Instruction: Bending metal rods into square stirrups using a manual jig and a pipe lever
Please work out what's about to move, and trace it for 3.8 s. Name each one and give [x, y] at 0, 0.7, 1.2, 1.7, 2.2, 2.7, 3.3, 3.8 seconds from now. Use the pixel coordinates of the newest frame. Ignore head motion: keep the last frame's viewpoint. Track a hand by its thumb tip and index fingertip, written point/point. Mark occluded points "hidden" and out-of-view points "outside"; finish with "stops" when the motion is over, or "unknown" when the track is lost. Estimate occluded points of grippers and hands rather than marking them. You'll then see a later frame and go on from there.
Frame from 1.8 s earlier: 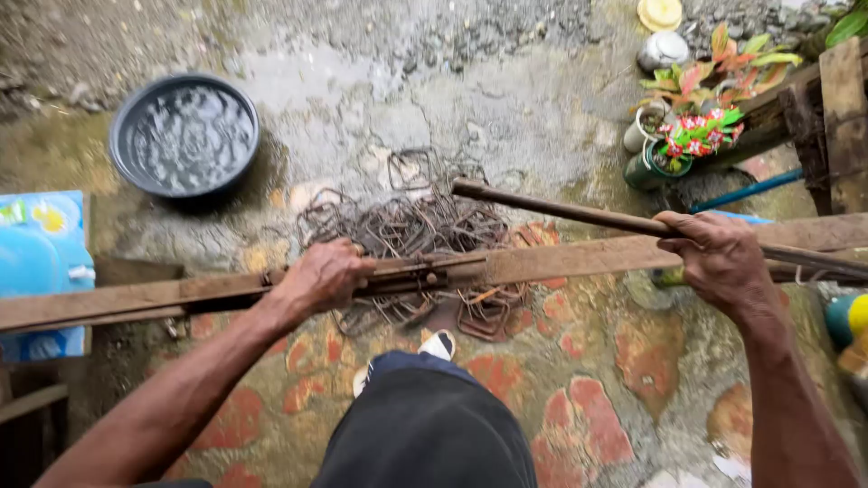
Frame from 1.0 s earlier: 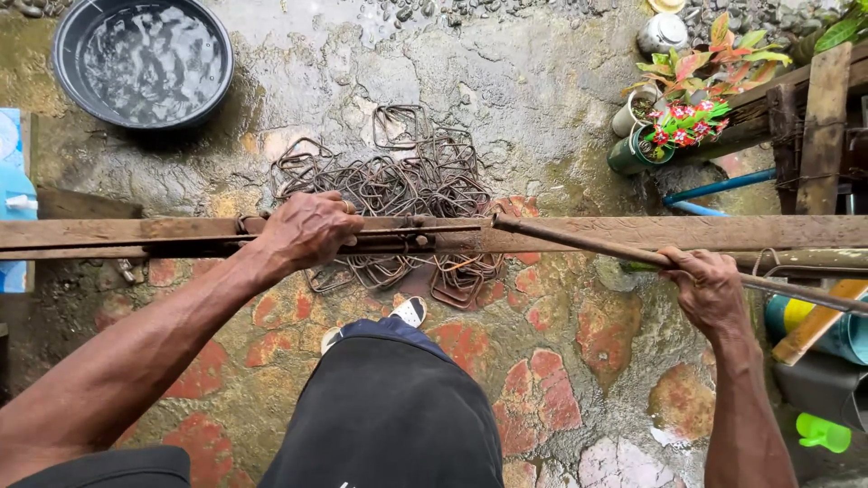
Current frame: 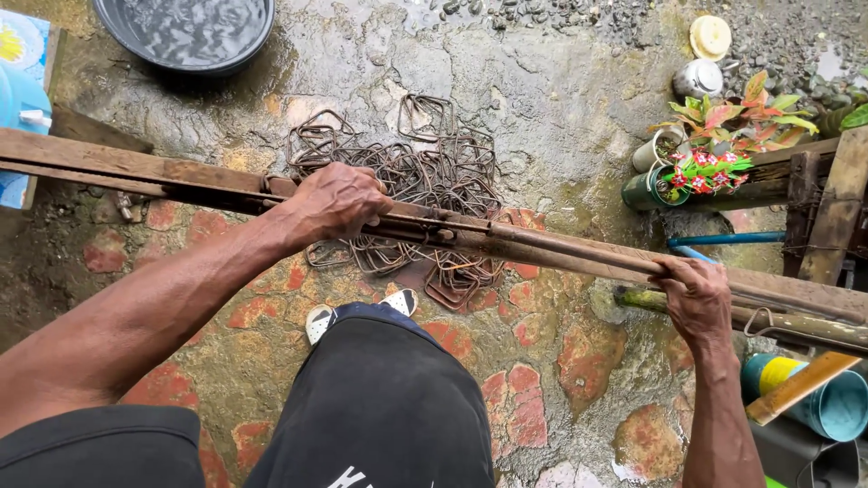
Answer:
rusty metal pipe lever: [671, 272] [636, 262] [640, 272] [646, 277] [636, 286] [632, 271] [621, 268] [620, 266]
long steel rebar rod: [258, 195] [252, 193] [247, 192] [236, 190] [231, 182] stops
right hand: [654, 277]/[657, 260] [620, 268]/[617, 251] [626, 278]/[622, 259] [632, 283]/[624, 263] [643, 307]/[657, 307] [721, 298]/[740, 315] [720, 296]/[725, 304] [704, 283]/[730, 313]

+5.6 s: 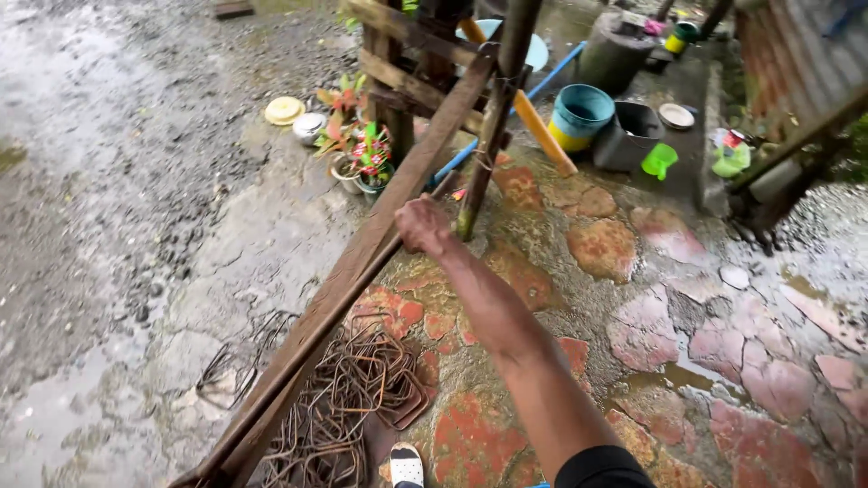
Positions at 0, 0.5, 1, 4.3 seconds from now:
rusty metal pipe lever: [339, 309] [325, 328] [372, 317] outside
right hand: [416, 216]/[414, 215] [419, 230]/[418, 226] [468, 263]/[469, 248] outside

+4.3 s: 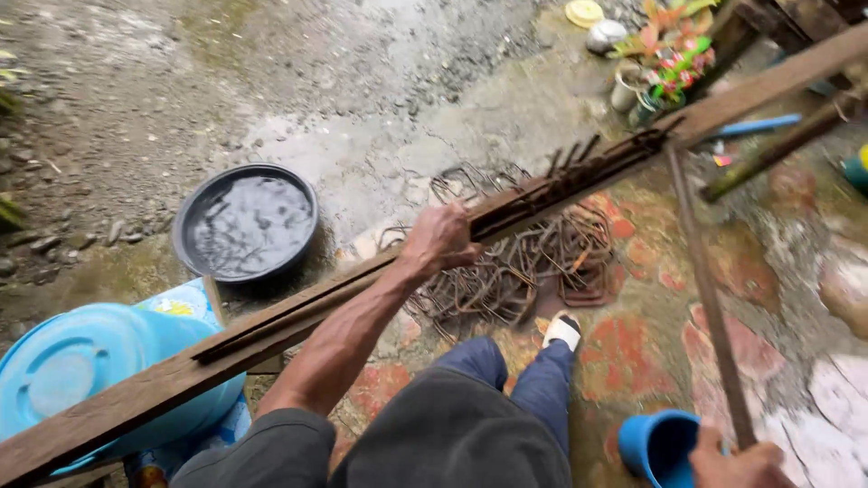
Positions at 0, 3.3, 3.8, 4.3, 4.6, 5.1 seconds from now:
rusty metal pipe lever: [711, 305] hidden hidden [568, 315] [540, 293] [544, 277]
long steel rebar rod: [434, 251] [448, 238] [449, 229] [450, 228] [439, 227] [447, 223]
left hand: [475, 244]/[473, 197] [515, 251]/[473, 204] [508, 238]/[477, 214] [503, 232]/[486, 215] [500, 232]/[480, 214] [504, 228]/[488, 208]

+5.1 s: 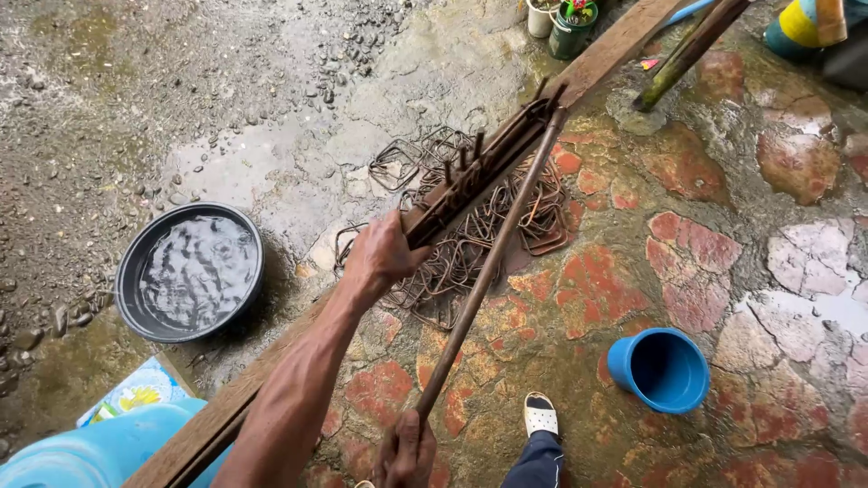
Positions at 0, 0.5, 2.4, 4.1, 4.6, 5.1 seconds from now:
rusty metal pipe lever: [483, 285] [502, 293] hidden [705, 102] [717, 112] [690, 137]
long steel rebar rod: [366, 264] [389, 256] [403, 217] [408, 342] [434, 295] [466, 256]
left hand: [426, 252]/[406, 234] [435, 255]/[400, 243] [411, 208]/[415, 201] [345, 386]/[354, 393] [354, 328]/[377, 342] [428, 266]/[464, 251]
right hand: [411, 413]/[395, 434] [478, 369]/[469, 391] unknown

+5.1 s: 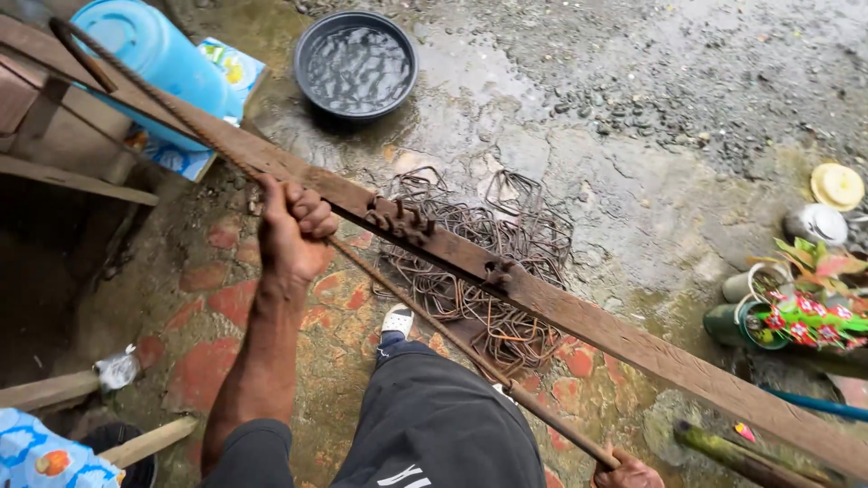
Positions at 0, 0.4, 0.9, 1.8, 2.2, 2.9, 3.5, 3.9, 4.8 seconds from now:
rusty metal pipe lever: [576, 438] [546, 400] [545, 415] [590, 406] [666, 377] [674, 358] [712, 405] [719, 390] [687, 386]
long steel rebar rod: [285, 203] [331, 219] [345, 288] [455, 289] [473, 257] [478, 254] [484, 259] [494, 263] [472, 258]
left hand: [256, 172]/[289, 201] [332, 239]/[397, 236] [208, 207]/[246, 196] [409, 270]/[421, 265] [425, 251]/[430, 256] [422, 246]/[429, 256] [401, 233]/[407, 245] [416, 243]/[423, 253] [425, 248]/[431, 264]
right hand: [604, 443]/[621, 451] [549, 405]/[563, 430] [562, 419]/[578, 445] [584, 418]/[599, 426] [646, 381]/[663, 385] [652, 357]/[660, 372] [675, 405]/[708, 414] [693, 393]/[690, 383] [624, 367]/[655, 365]

